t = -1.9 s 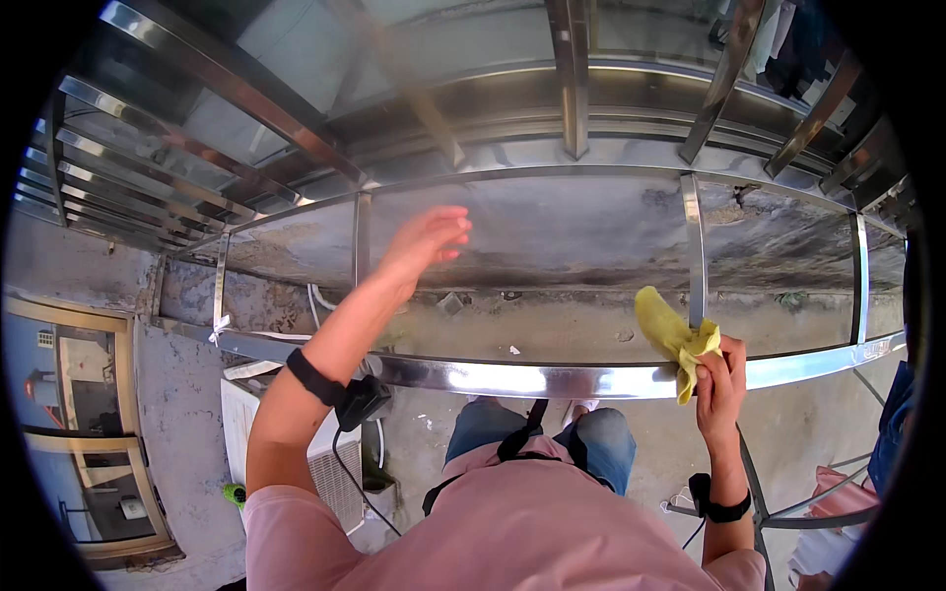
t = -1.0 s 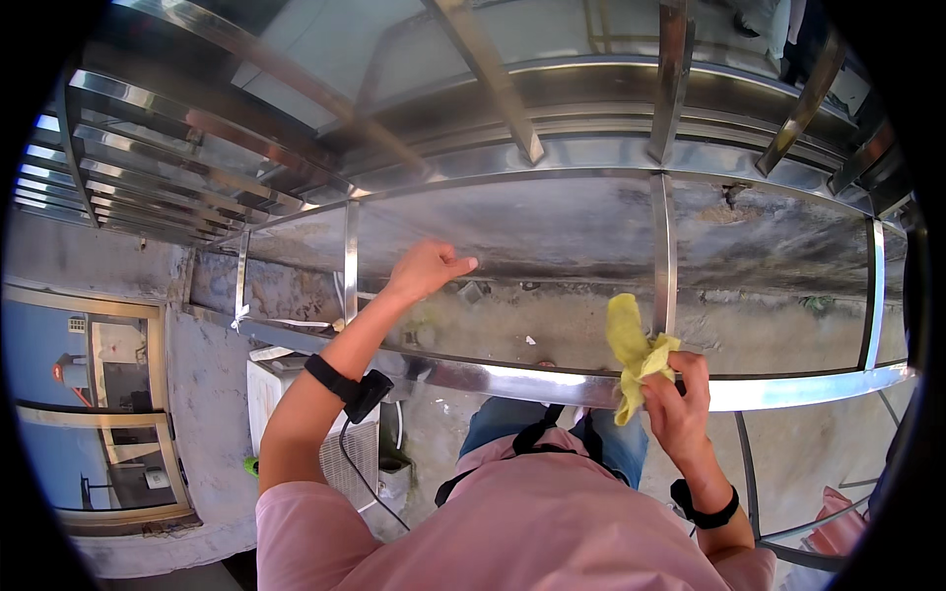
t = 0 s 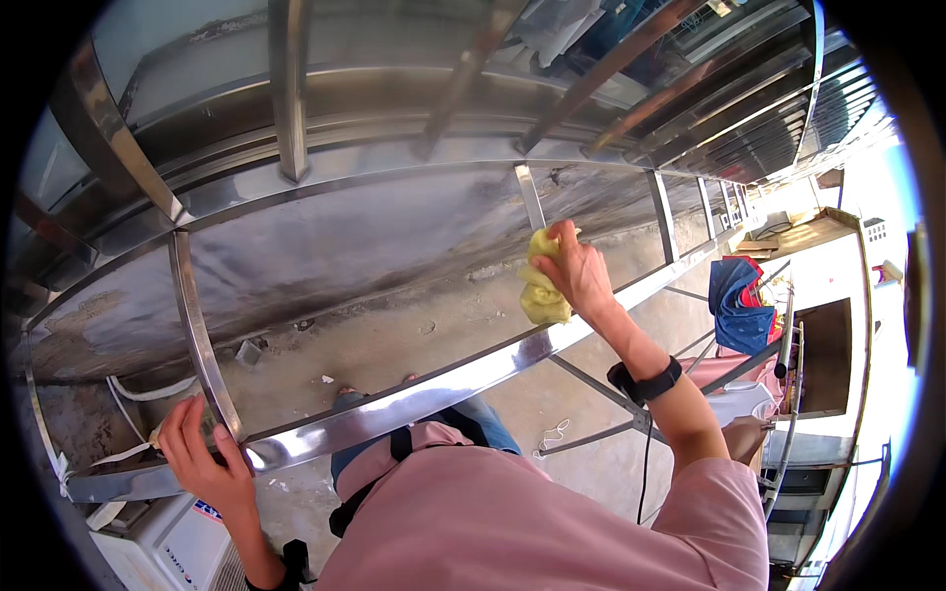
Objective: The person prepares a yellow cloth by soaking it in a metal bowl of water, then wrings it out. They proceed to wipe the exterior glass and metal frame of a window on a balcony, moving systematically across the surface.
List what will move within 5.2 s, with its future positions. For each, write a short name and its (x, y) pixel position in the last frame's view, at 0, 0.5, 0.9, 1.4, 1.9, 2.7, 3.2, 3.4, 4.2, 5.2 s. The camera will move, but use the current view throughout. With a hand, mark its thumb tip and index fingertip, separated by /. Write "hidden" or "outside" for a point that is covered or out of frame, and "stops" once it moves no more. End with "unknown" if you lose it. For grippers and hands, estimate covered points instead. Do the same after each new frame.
yellow cloth: (544, 281) (606, 299) (540, 324) (648, 269) (687, 195) (668, 242) (666, 256) (633, 281) (705, 241) (652, 230)
left hand: (216, 426)/(195, 401) (205, 436)/(193, 415) (229, 450)/(215, 419) (445, 375)/(425, 352) (463, 361)/(447, 341) (468, 348)/(458, 338) (472, 353)/(460, 341) (470, 351)/(458, 342) (491, 341)/(457, 348) (509, 336)/(466, 344)
right hand: (540, 257)/(555, 239) (614, 312)/(616, 297) (538, 366)/(528, 352) (647, 284)/(645, 272) (693, 196)/(695, 188) (664, 253)/(670, 244) (651, 261)/(652, 264) (632, 305)/(628, 285) (707, 246)/(707, 240) (643, 222)/(648, 206)

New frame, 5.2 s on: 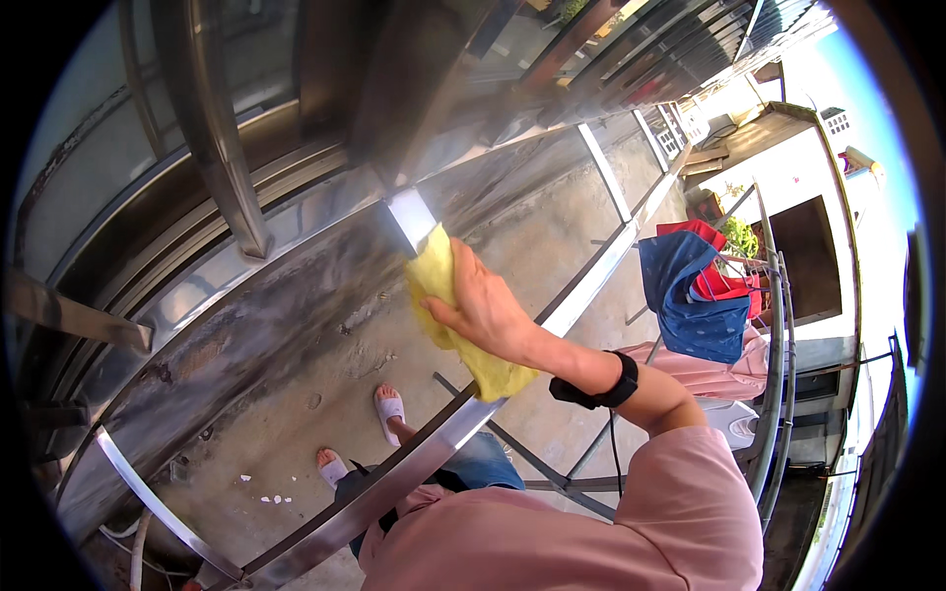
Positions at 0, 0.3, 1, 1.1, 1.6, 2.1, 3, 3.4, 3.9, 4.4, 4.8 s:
yellow cloth: (451, 307) (599, 195) (602, 208) (609, 216) (635, 220) (560, 288) (266, 544) (144, 576) hidden hidden hidden
left hand: outside/(192, 586) outside/(198, 590) outside outside outside outside/(200, 584) outside unknown
right hand: (420, 305)/(441, 253) (615, 168)/(615, 167) (611, 207)/(618, 200) (630, 213)/(632, 209) (633, 232)/(632, 215) (555, 290)/(561, 287) (263, 583)/(248, 573) outside unknown

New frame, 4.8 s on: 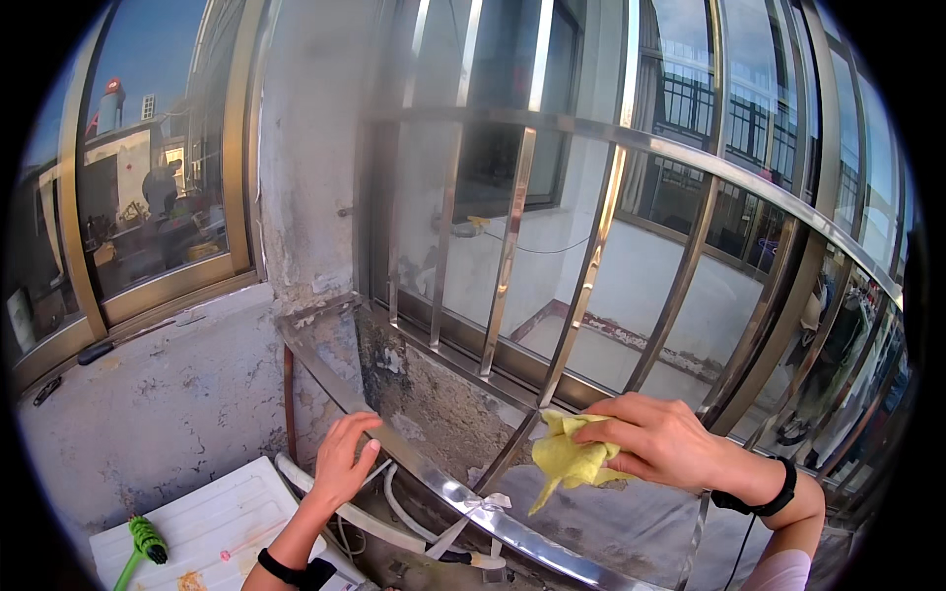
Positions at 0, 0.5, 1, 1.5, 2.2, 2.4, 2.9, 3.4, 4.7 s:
yellow cloth: (571, 454) (390, 357) (345, 259) (380, 119) (348, 239) (362, 240) (366, 283) (387, 136) (366, 287)
left hand: (378, 445)/(380, 424) (406, 454)/(409, 431) (414, 470)/(416, 437) (426, 477)/(423, 443) (429, 481)/(427, 445) (429, 483)/(427, 448) (426, 473)/(424, 438) (426, 477)/(422, 441) (417, 473)/(418, 438)
right hand: (611, 461)/(587, 434) (442, 381)/(414, 354) (364, 255)/(353, 246) (381, 133)/(372, 122) (362, 253)/(350, 238) (373, 262)/(364, 245) (374, 279)/(372, 274) (381, 136)/(393, 122) (359, 254)/(362, 262)

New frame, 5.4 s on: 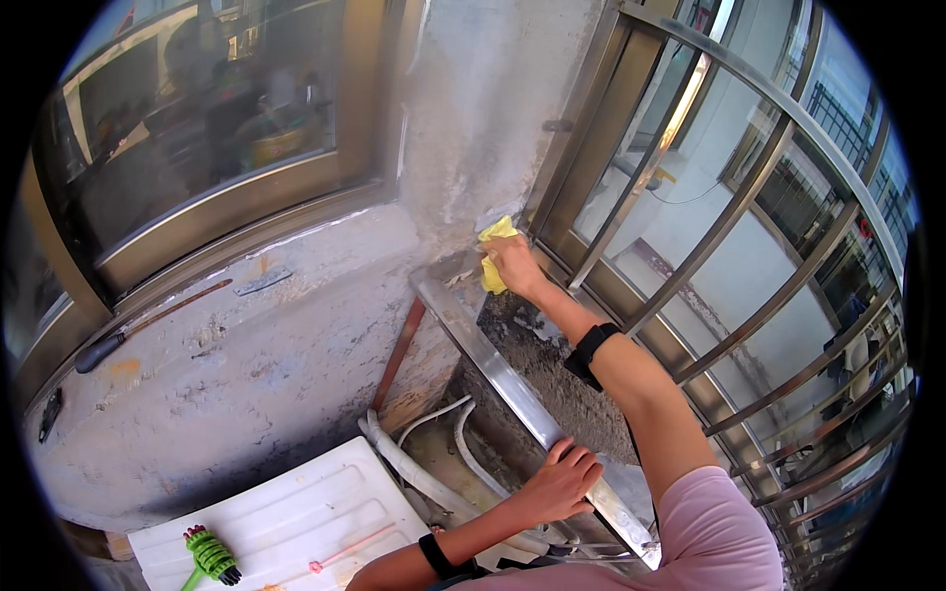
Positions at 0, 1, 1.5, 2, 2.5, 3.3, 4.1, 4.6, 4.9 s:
yellow cloth: (497, 253) (654, 537) outside outside (636, 587) (449, 281) (553, 362) (631, 446) (652, 446)
left hand: (589, 507)/(598, 469) outside/(600, 584) outside outside (668, 578)/(660, 561) (454, 243)/(442, 234) (556, 339)/(552, 331) (635, 424)/(632, 419) (651, 434)/(655, 426)
right hand: (492, 256)/(485, 250) (611, 576)/(607, 570) outside outside outside outside outside outside outside

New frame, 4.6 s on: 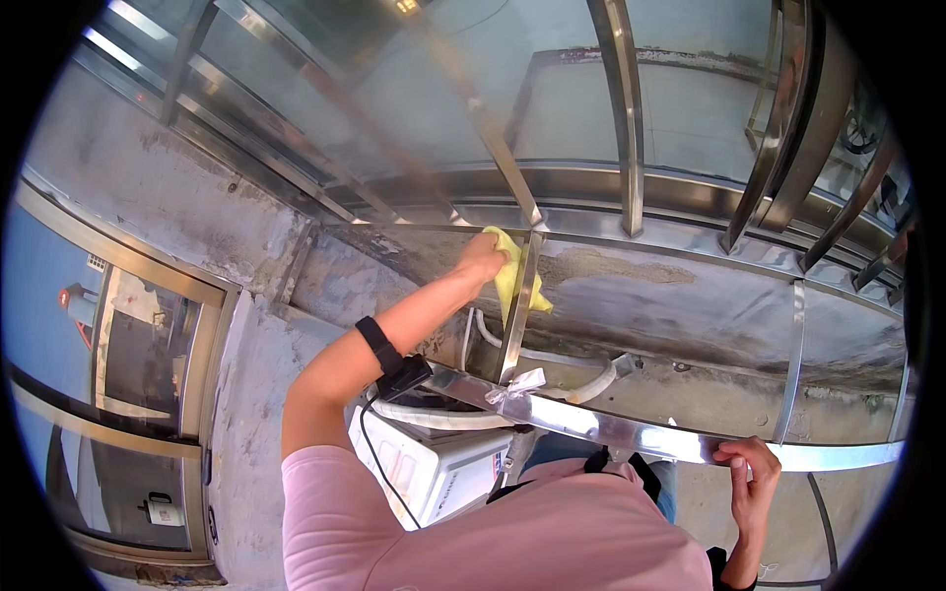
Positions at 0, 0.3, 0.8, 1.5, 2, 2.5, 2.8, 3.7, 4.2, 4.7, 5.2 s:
yellow cloth: (514, 275) (487, 273) (573, 398) (526, 234) (573, 241) (777, 302) (797, 323) (827, 303) (899, 357) hidden hidden
left hand: (503, 252)/(505, 248) (476, 264)/(488, 249) (527, 394)/(538, 335) (485, 368)/(483, 354) (479, 368)/(479, 361) (475, 369)/(475, 363) (470, 367)/(471, 361) (705, 434)/(705, 432) (790, 459)/(792, 457) (869, 453)/(873, 444) (861, 445)/(863, 439)
right hand: (734, 451)/(728, 450) (746, 473)/(741, 470) (587, 372)/(562, 331) (580, 262)/(561, 255) (630, 264)/(610, 249) (786, 300)/(772, 291) (805, 303)/(796, 293) (829, 312)/(825, 309) (901, 335)/(895, 326) unknown

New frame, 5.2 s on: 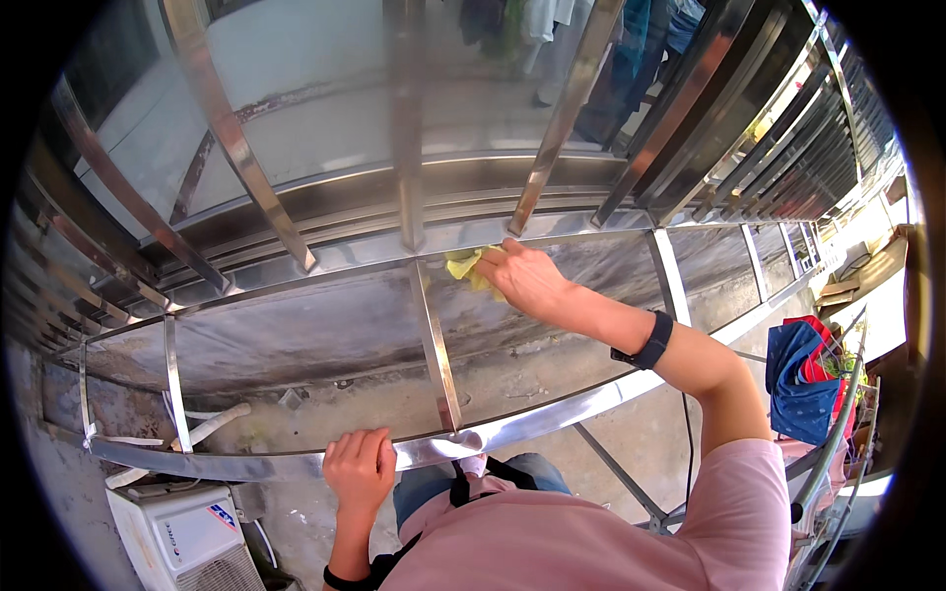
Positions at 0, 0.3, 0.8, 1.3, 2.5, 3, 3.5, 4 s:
yellow cloth: (471, 267) (595, 265) (639, 273) (506, 317) (718, 249) (659, 243) (763, 289) (749, 265)
left hand: (385, 441)/(384, 434) (381, 445)/(382, 437) (376, 444)/(377, 437) (372, 444)/(375, 440) (346, 449)/(342, 466) (361, 440)/(361, 453) (357, 444)/(354, 451) (359, 442)/(354, 446)
right hand: (502, 278)/(484, 268) (595, 247)/(583, 238) (641, 252)/(645, 248) (509, 279)/(515, 266) (728, 236)/(734, 234) (659, 248)/(660, 241) (773, 272)/(773, 265) (745, 280)/(746, 274)

